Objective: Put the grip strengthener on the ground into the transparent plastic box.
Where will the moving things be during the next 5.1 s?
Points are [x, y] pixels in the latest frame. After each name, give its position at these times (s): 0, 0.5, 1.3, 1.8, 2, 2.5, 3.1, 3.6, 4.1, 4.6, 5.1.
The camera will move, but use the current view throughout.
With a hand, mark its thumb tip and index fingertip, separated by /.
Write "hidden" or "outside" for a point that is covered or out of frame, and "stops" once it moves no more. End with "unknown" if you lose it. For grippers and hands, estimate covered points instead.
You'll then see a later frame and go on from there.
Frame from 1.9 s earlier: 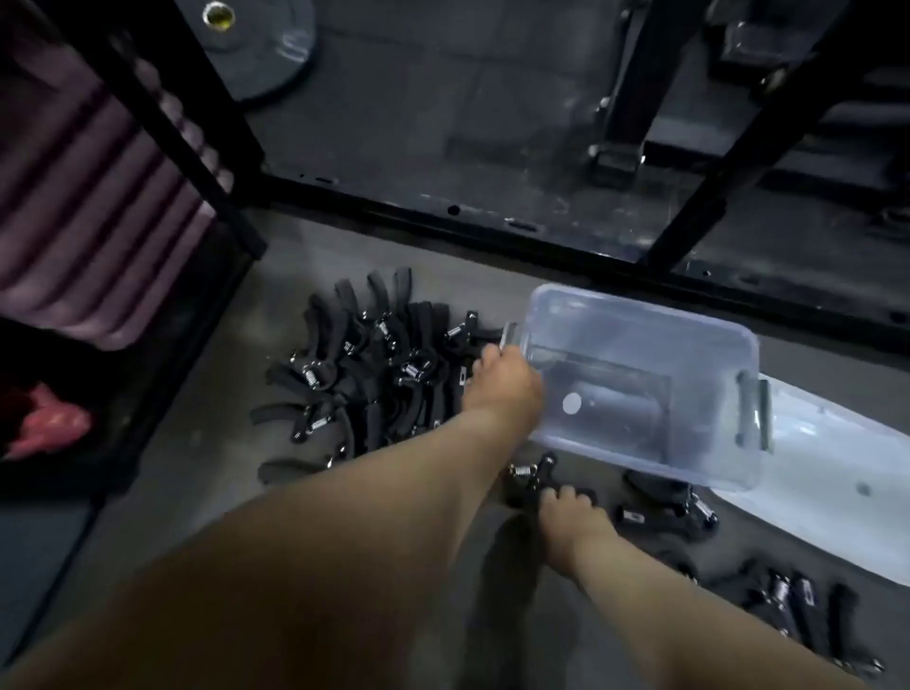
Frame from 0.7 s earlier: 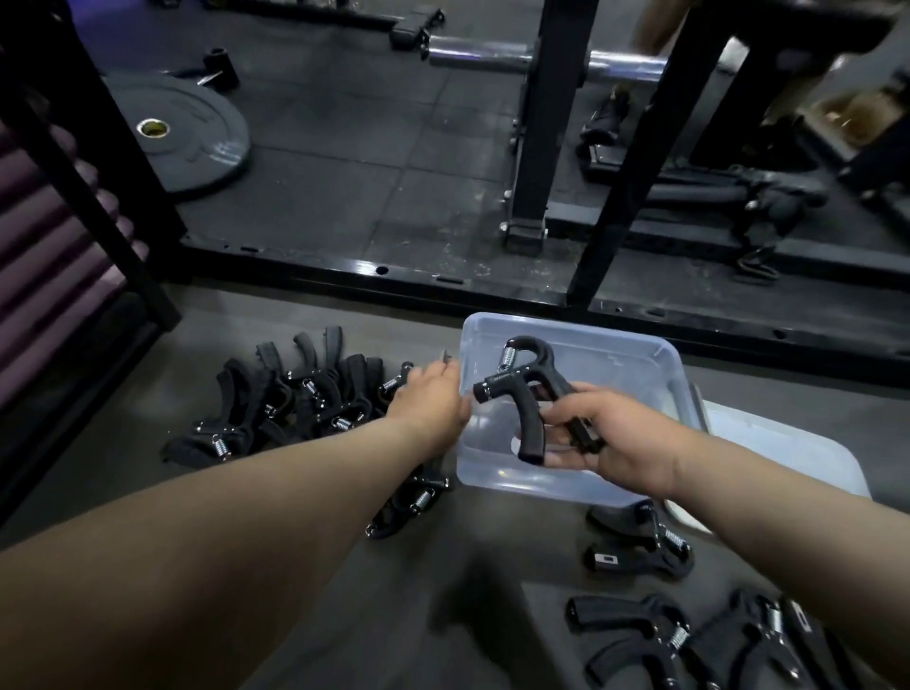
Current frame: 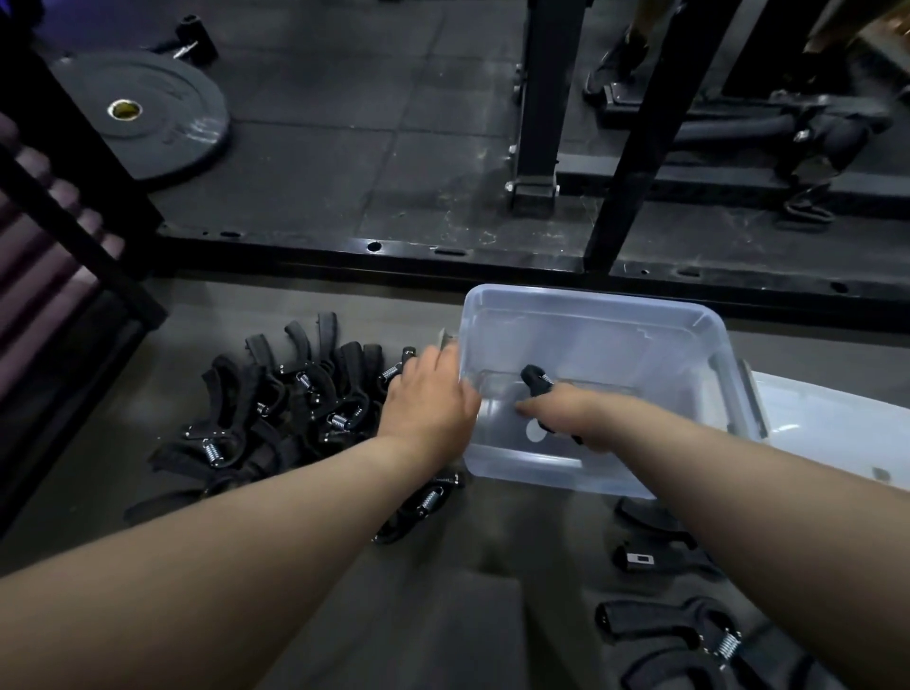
transparent plastic box: [604, 390] [601, 388] [597, 385] [599, 386] [601, 386] [600, 387] [602, 394] [587, 394] [592, 393] stops
black grip strengthener: [542, 391] [522, 406] [497, 403] [499, 391] [500, 398] [508, 408] stops
black grip strengthener: [661, 543] [661, 543] [661, 543] [661, 543] [661, 543] [661, 543] [661, 543] [661, 543] [661, 543] [641, 570] [605, 548]
right hand: [516, 406]/[542, 413] [559, 411]/[559, 421] [525, 436]/[517, 437] [508, 392]/[505, 402] [505, 421]/[512, 427] [523, 437]/[527, 444] [562, 423]/[555, 422] [690, 494]/[663, 471] [688, 575]/[643, 506] [635, 571]/[607, 529] [594, 474]/[593, 440]

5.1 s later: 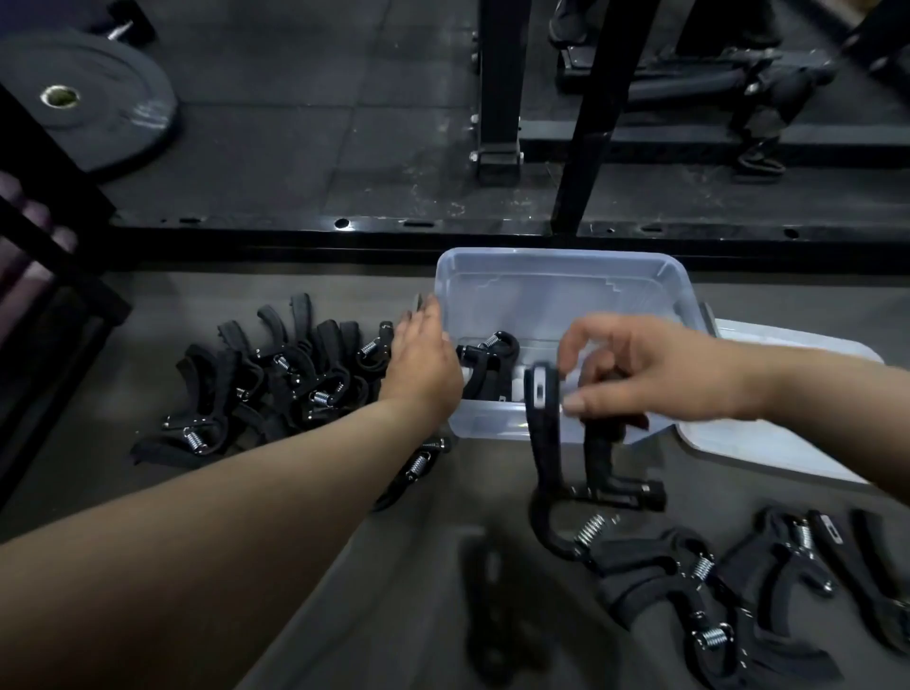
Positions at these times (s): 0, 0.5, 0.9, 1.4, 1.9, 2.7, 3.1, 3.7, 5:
black grip strengthener: [580, 469] [544, 343] [549, 355] [542, 366] [544, 366] [513, 345] stops
black grip strengthener: [327, 387] [327, 387] [327, 387] [327, 387] [327, 387] [327, 387] [329, 371] [335, 331] [498, 358]
left hand: [435, 334]/[426, 295] [436, 328]/[430, 283] [435, 328]/[432, 281] [436, 327]/[433, 280] [435, 330]/[433, 282] [409, 333]/[401, 302] [347, 395]/[322, 365] [341, 300]/[342, 322] [437, 324]/[437, 290]
right hand: [568, 410]/[566, 380] [555, 355]/[547, 357] [549, 382]/[534, 373] [551, 377]/[560, 363] [554, 364]/[568, 359] [413, 316]/[421, 281] [405, 332]/[416, 287] [405, 332]/[417, 286] [529, 367]/[533, 384]

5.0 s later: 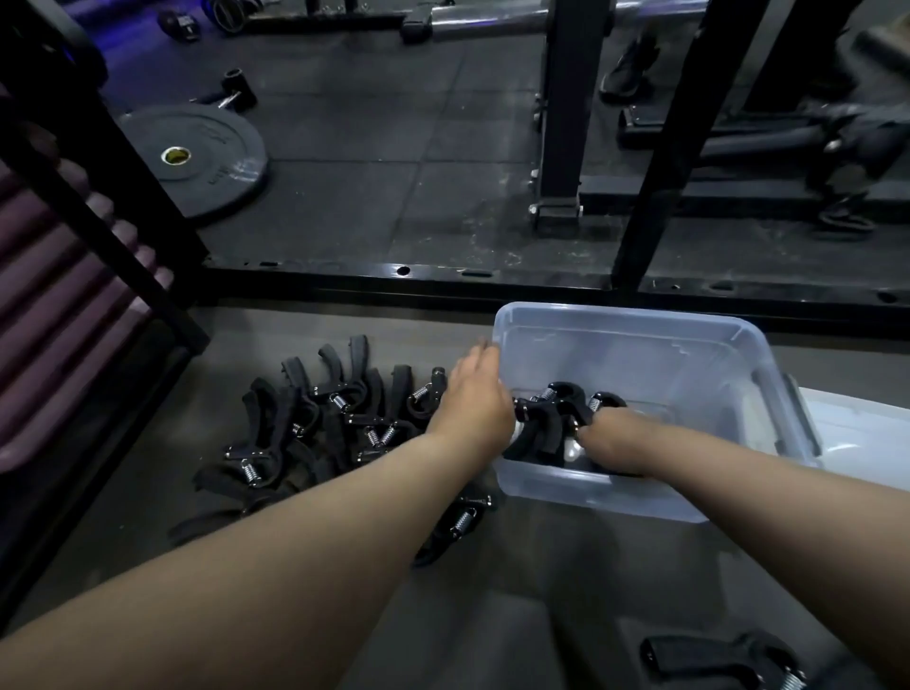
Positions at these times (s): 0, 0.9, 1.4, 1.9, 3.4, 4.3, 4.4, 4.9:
black grip strengthener: [391, 431] [391, 431] [391, 431] [382, 436] [528, 347] [649, 394] [644, 388] [566, 373]
left hand: [492, 379]/[494, 343] [491, 380]/[490, 339] [489, 377]/[487, 341] [405, 431]/[396, 423] [468, 296]/[479, 284] [510, 393]/[522, 362] [529, 393]/[532, 369] [548, 383]/[529, 389]
right hand: [587, 429]/[589, 446] [550, 439]/[566, 456] [536, 343]/[535, 331] [470, 386]/[478, 335] [548, 344]/[540, 304] [637, 363]/[636, 384] [629, 356]/[625, 379] [571, 337]/[604, 388]

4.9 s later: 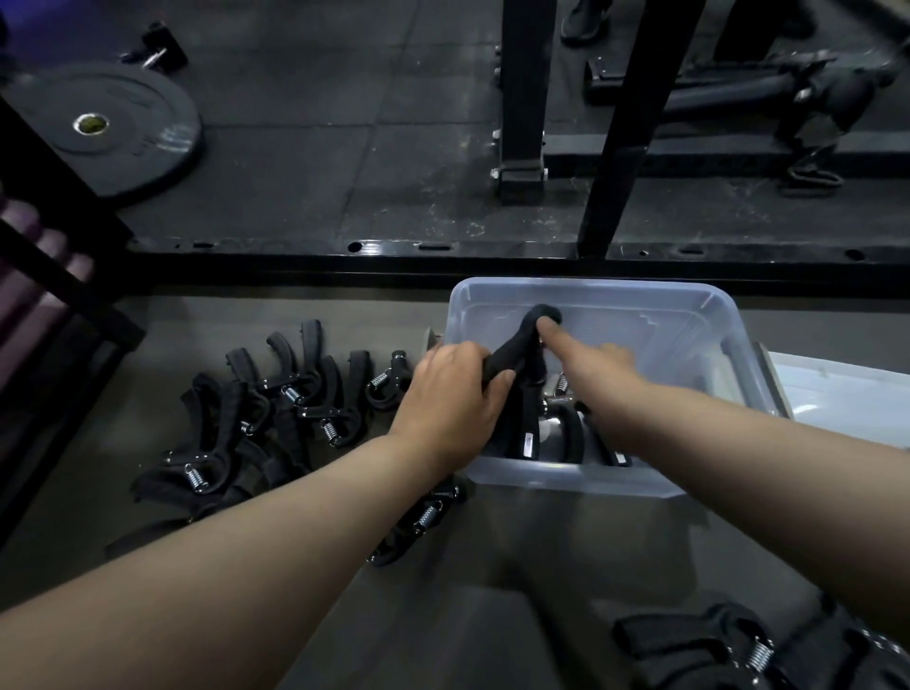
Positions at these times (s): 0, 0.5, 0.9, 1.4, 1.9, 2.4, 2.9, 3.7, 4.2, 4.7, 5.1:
transparent plastic box: [609, 387] [610, 387] [612, 386] [610, 387] [612, 386] [598, 381] [574, 386] [593, 386] [608, 389] stops
black grip strengthener: [526, 356] [582, 369] [591, 392] [575, 407] [576, 406] [582, 383] stops
black grip strengthener: [262, 462] [262, 462] [262, 462] [262, 462] [262, 462] [262, 462] [250, 484] [256, 377] [375, 288] [540, 273] [541, 375]
left hand: [507, 367]/[489, 374] [474, 379]/[486, 340] [465, 378]/[479, 335] [468, 380]/[480, 339] [465, 380]/[477, 339] [408, 387]/[399, 358] [298, 475]/[275, 458] [235, 346]/[241, 371] [357, 310]/[364, 326] [491, 382]/[502, 319] [458, 378]/[453, 317]
right hand: [530, 315]/[570, 367] [584, 403]/[568, 393] [611, 413]/[600, 409] [596, 425]/[598, 415] [594, 421]/[608, 403] [429, 369]/[436, 326] [409, 384]/[432, 324] [413, 383]/[432, 327] [433, 349]/[417, 333] [529, 285]/[529, 289] [552, 404]/[547, 400]

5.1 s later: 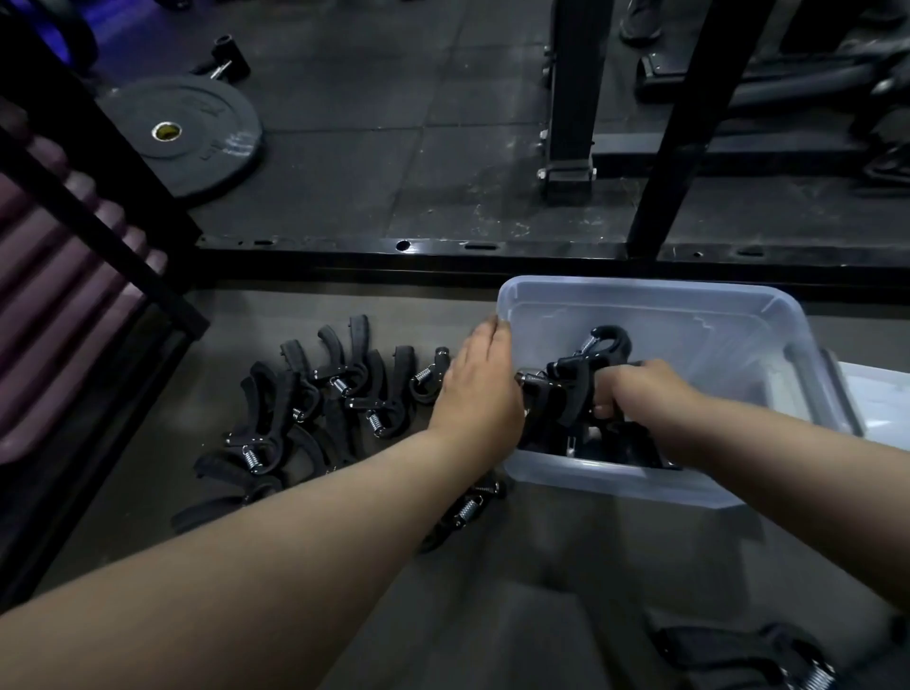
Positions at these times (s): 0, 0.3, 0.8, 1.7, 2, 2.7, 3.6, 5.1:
transparent plastic box: [665, 391] [662, 390] [663, 388] [664, 387] [665, 387] [656, 388] [576, 386] [652, 387]
black grip strengthener: [590, 373] [562, 382] [551, 396] stops
black grip strengthener: [260, 431] [260, 431] [260, 431] [260, 431] [260, 431] [260, 431] [260, 441] [364, 337]
left hand: [504, 374]/[500, 314] [501, 370]/[499, 311] [499, 372]/[499, 313] [498, 373]/[499, 313] [498, 372]/[499, 312] [488, 360]/[485, 318] [281, 431]/[275, 424] [362, 330]/[366, 323]
right hand: [599, 404]/[593, 400] [569, 406]/[561, 398] [580, 417]/[585, 418] [553, 421]/[580, 413] [557, 415]/[587, 395] [534, 347]/[541, 342] [470, 354]/[472, 316] [466, 352]/[469, 311]

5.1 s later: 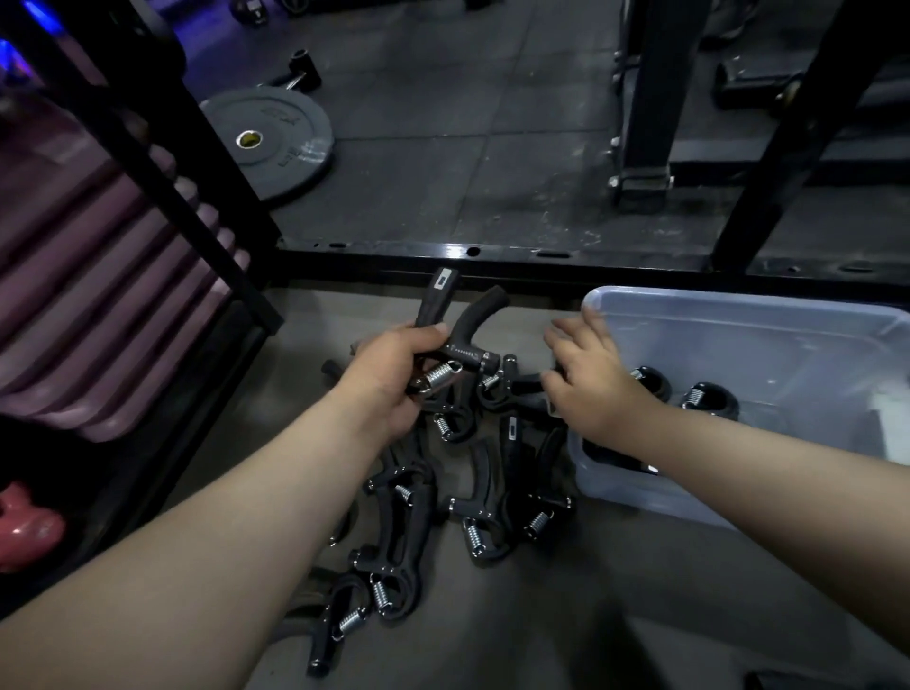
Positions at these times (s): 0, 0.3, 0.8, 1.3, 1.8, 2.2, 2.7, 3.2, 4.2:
transparent plastic box: [754, 410] [767, 414] [767, 414] [756, 412] [758, 409] [758, 411] [755, 407] [756, 409] [724, 405]
black grip strengthener: [448, 341] [508, 333] [621, 384] [738, 394] [722, 427] [721, 428] [716, 429] [711, 427] [701, 404]
left hand: [450, 335]/[451, 328] [495, 327]/[484, 315] [627, 356]/[617, 343] [589, 375]/[594, 318] [582, 373]/[592, 316] [582, 373]/[592, 316] [584, 373]/[589, 315] [584, 373]/[591, 315] [535, 395]/[516, 364]
right hand: [548, 362]/[549, 320] [581, 346]/[556, 334] [632, 359]/[622, 365] [745, 394]/[761, 429] [749, 437]/[758, 460] [756, 475]/[760, 461] [743, 477]/[750, 453] [735, 467]/[750, 463] [539, 360]/[550, 321]

